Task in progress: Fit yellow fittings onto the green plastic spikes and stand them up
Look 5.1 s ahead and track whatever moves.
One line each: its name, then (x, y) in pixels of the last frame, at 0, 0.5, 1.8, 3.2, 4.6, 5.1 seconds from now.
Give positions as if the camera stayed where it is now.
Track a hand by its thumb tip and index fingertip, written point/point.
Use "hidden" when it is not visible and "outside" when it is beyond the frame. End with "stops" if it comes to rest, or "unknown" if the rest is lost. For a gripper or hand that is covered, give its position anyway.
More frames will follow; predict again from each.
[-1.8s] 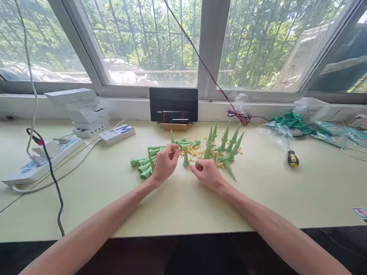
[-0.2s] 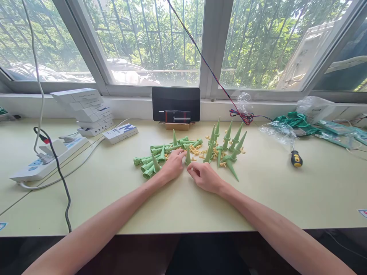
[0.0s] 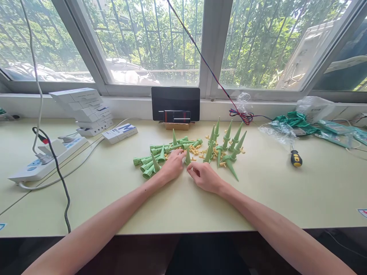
small yellow fitting: hidden hidden hidden (183, 149) (192, 156) (198, 155)
left hand: (180, 161)/(189, 158) (180, 160)/(187, 160) (182, 158)/(186, 162) (184, 151)/(186, 149) (191, 155)/(187, 163) (191, 159)/(189, 153)
right hand: (191, 172)/(188, 175) (191, 171)/(188, 175) (191, 172)/(189, 176) (193, 168)/(191, 169) (194, 159)/(194, 162) (198, 156)/(199, 158)

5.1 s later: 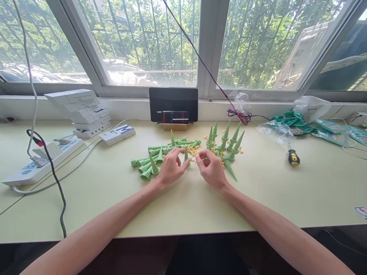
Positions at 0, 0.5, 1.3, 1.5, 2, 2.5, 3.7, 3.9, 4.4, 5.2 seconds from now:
right hand: (197, 157)/(198, 159) (197, 156)/(197, 157) (197, 157)/(196, 159) (196, 158)/(195, 159) (194, 159)/(193, 160) (193, 160)/(193, 161) (193, 159)/(192, 163) (193, 159)/(193, 164) (194, 158)/(195, 166) (195, 156)/(197, 168)

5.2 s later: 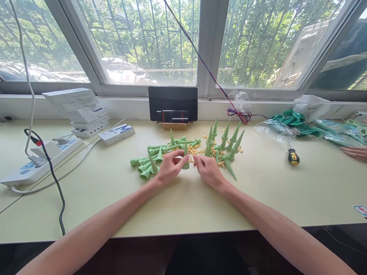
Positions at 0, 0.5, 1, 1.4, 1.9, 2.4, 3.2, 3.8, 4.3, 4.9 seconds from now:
right hand: (194, 156)/(197, 168) (194, 155)/(199, 168) (189, 162)/(198, 169) (191, 159)/(198, 173) (191, 160)/(191, 158) (193, 159)/(195, 168) (191, 161)/(192, 165) (192, 158)/(195, 170) (191, 162)/(191, 163) (192, 159)/(197, 171)

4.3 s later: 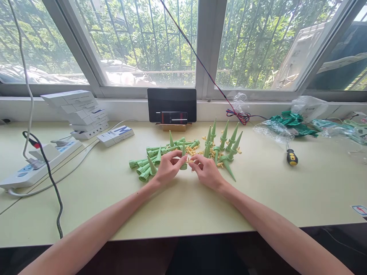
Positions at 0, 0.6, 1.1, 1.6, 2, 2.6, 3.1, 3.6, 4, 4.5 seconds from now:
left hand: (188, 157)/(187, 160) (190, 159)/(189, 159) (188, 156)/(188, 158) (190, 159)/(191, 154) (190, 160)/(192, 154) (190, 160)/(193, 158) (190, 157)/(191, 160) (190, 159)/(192, 160) (190, 160)/(192, 159) (191, 162)/(190, 162)
right hand: (190, 163)/(190, 164) (191, 161)/(196, 172) (190, 162)/(191, 164) (191, 161)/(192, 166) (193, 160)/(196, 169) (194, 158)/(196, 169) (191, 160)/(191, 164) (191, 163)/(193, 166) stops

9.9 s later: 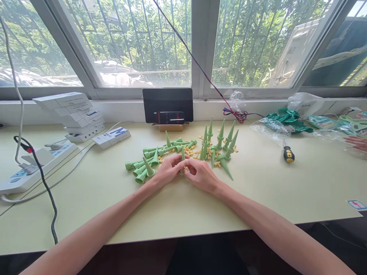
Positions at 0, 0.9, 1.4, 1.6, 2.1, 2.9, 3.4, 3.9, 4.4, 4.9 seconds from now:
left hand: (188, 161)/(192, 160) (187, 159)/(191, 162) (189, 161)/(187, 168) (189, 162)/(187, 168) (189, 162)/(185, 168) (188, 162)/(187, 163) stops

